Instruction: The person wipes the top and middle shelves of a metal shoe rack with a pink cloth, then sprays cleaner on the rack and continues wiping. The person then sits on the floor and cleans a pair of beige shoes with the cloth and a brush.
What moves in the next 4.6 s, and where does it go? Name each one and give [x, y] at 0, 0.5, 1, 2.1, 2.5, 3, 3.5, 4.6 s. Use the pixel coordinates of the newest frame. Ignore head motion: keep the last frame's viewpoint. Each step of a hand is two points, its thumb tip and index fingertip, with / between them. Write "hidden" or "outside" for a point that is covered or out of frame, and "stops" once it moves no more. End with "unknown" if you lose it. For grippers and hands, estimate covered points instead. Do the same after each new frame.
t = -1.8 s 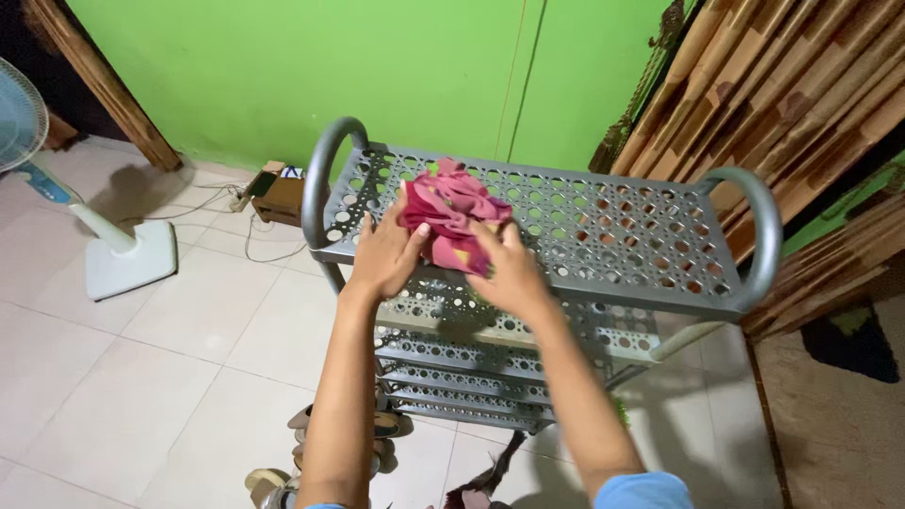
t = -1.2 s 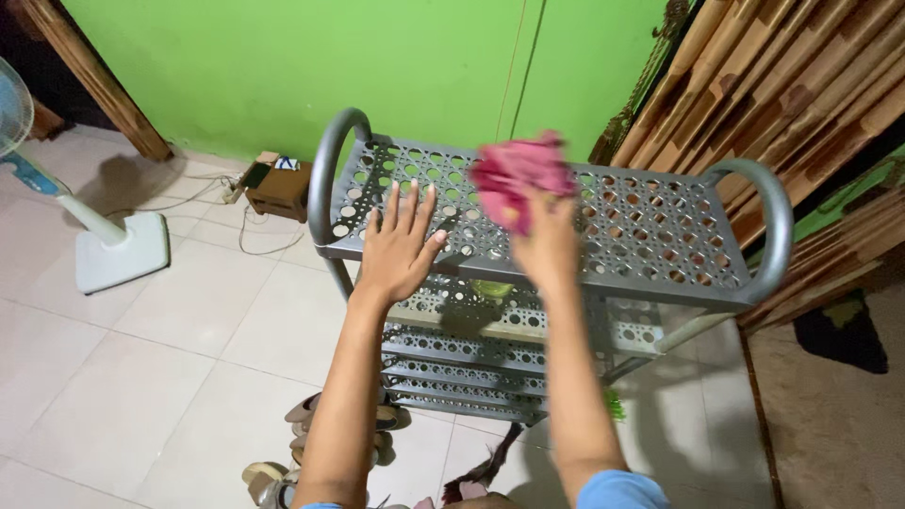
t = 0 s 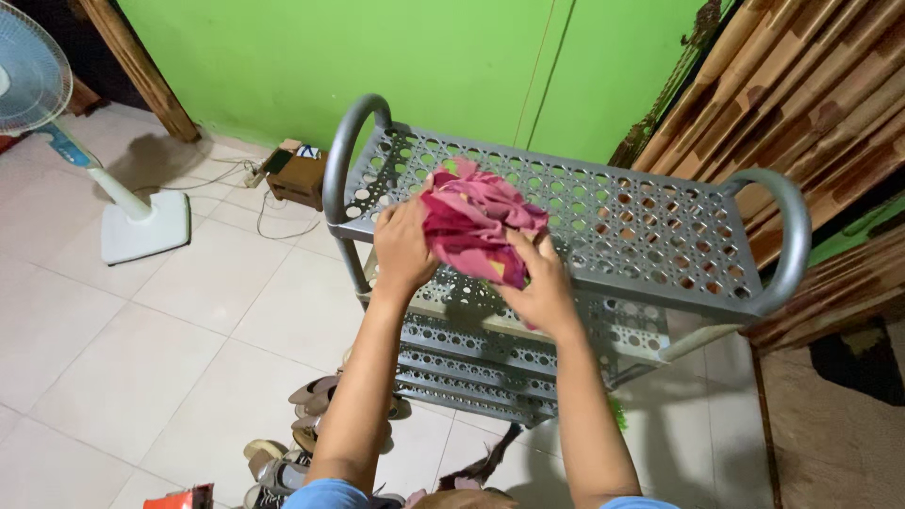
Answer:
pink cloth: [481, 223] [447, 322] [427, 334] [429, 345] [430, 347] [441, 346] [476, 343] [481, 339]
spray bottle with yellow liquid: [514, 260] [514, 260] [514, 260] [508, 316] [497, 340] [550, 357] [617, 371] [657, 185]
left hand: [443, 225]/[430, 184] [456, 342]/[415, 294] [426, 333]/[412, 313] [430, 347]/[401, 311] [433, 350]/[406, 313] [445, 350]/[417, 311] [481, 350]/[459, 307] [481, 338]/[460, 297]
right hand: [500, 282]/[513, 228] [462, 372]/[472, 322] [526, 276]/[548, 259] [500, 314]/[497, 291] [492, 334]/[494, 317] [554, 346]/[558, 330] [623, 365]/[630, 347] [658, 145]/[692, 117]

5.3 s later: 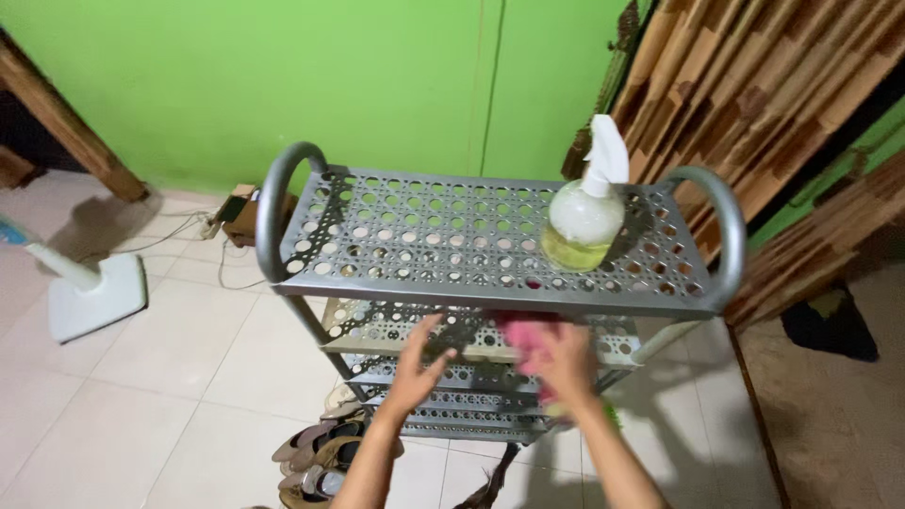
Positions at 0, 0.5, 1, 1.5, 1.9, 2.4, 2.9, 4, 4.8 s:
pink cloth: [533, 346] [428, 314] [583, 328] [393, 320] [554, 326] [472, 319] [569, 316] [428, 318] [428, 314]
left hand: [444, 347]/[436, 317] [389, 350]/[371, 321] [394, 359]/[379, 319] [402, 361]/[385, 324] [398, 365]/[388, 321] [397, 366]/[392, 320] [404, 354]/[403, 329] [408, 365]/[406, 327] [410, 366]/[410, 325]
right hand: [535, 356]/[539, 334] [436, 329]/[435, 320] [561, 339]/[570, 326] [413, 347]/[406, 322] [544, 346]/[554, 315] [464, 348]/[470, 315] [551, 336]/[575, 304] [436, 348]/[435, 317] [439, 338]/[443, 316]

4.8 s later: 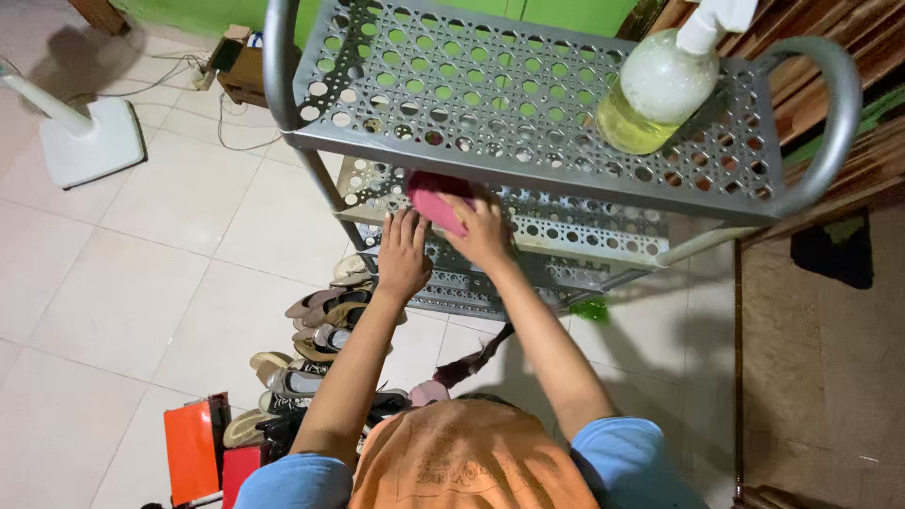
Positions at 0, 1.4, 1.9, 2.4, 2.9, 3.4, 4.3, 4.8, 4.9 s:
pink cloth: [441, 202] [553, 176] [442, 158] [427, 168] [585, 207] [504, 208] [445, 207] [587, 223] [547, 216]
right hand: [453, 228]/[458, 204] [544, 178]/[542, 178] [426, 164]/[426, 147] [426, 188]/[429, 172] [557, 222]/[577, 214] [503, 247]/[503, 209] [457, 253]/[449, 214] [558, 254]/[574, 220] [528, 251]/[535, 219]

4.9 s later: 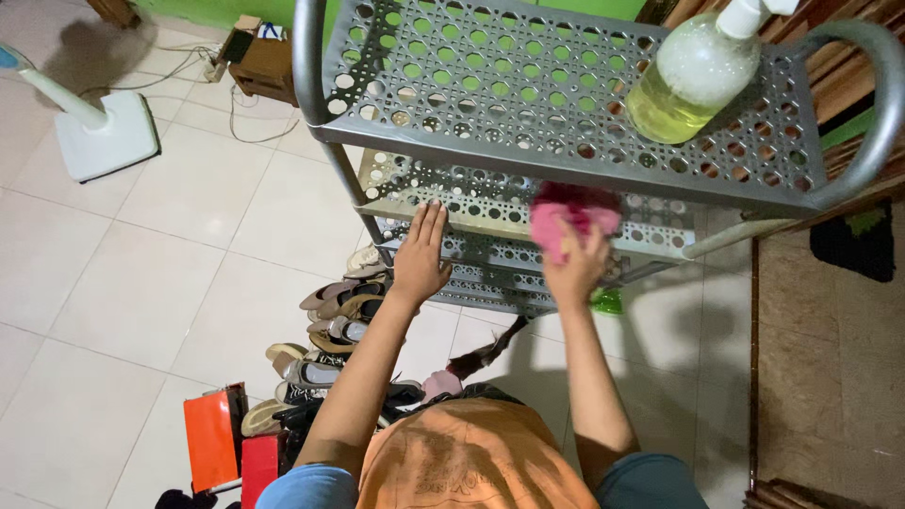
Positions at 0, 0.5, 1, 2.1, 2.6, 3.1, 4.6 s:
pink cloth: [571, 219] [491, 205] [520, 208] [454, 201] [387, 192] [388, 194] [644, 214]
left hand: [450, 263]/[441, 208] [443, 265]/[439, 216] [380, 210]/[334, 183] [357, 201]/[343, 189] [357, 201]/[344, 181] [363, 203]/[350, 183] [482, 244]/[487, 199]
right hand: [549, 254]/[559, 222] [509, 254]/[492, 217] [516, 251]/[516, 207] [456, 237]/[449, 193] [398, 231]/[383, 189] [409, 244]/[386, 193] [620, 251]/[636, 209]

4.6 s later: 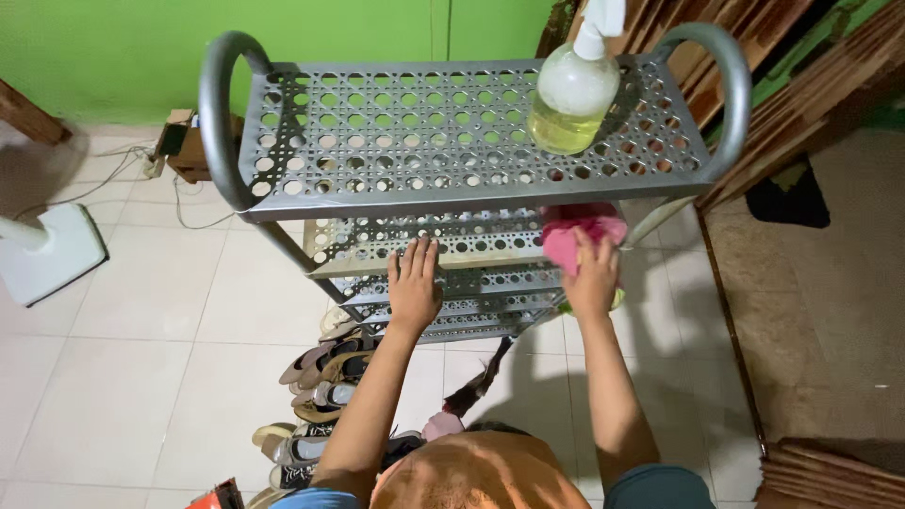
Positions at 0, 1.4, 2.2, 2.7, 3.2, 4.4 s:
pink cloth: [578, 235] [569, 226] [584, 221] [460, 243] [585, 228] [491, 243]
right hand: [564, 271]/[570, 231] [558, 261]/[565, 236] [563, 256]/[581, 216] [474, 280]/[461, 246] [565, 260]/[579, 221] [488, 279]/[487, 244]

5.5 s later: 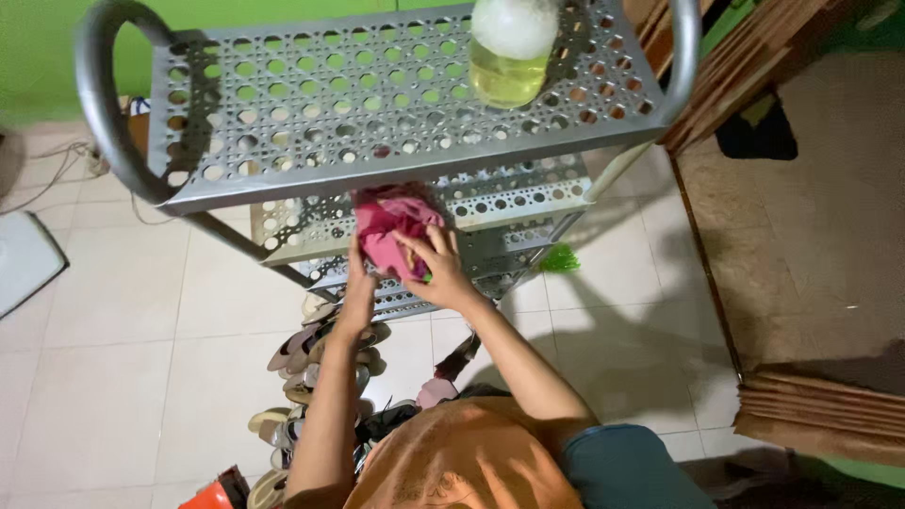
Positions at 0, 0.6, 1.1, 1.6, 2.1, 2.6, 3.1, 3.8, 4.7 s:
pink cloth: [394, 232] [341, 297] [349, 323] [344, 349] [349, 386] [400, 371] [391, 346] [403, 364] [415, 429]
spray bottle with yellow liquid: [515, 35] [515, 35] [502, 70] [395, 276] [400, 293] [415, 289] [404, 261] [418, 272] [449, 245]
left hand: [383, 268]/[357, 231] [305, 319]/[304, 300] [307, 336]/[306, 328] [307, 366]/[310, 349] [315, 406]/[313, 394] [372, 382]/[365, 376] [372, 354]/[362, 344] [390, 373]/[378, 363] [402, 445]/[389, 443]
right hand: [404, 283]/[397, 239] [550, 28]/outside [486, 33]/[511, 1] [396, 277]/[371, 252] [398, 304]/[386, 284] [414, 292]/[399, 245] [420, 259]/[404, 215] [439, 253]/[427, 220] [438, 218]/[440, 196]

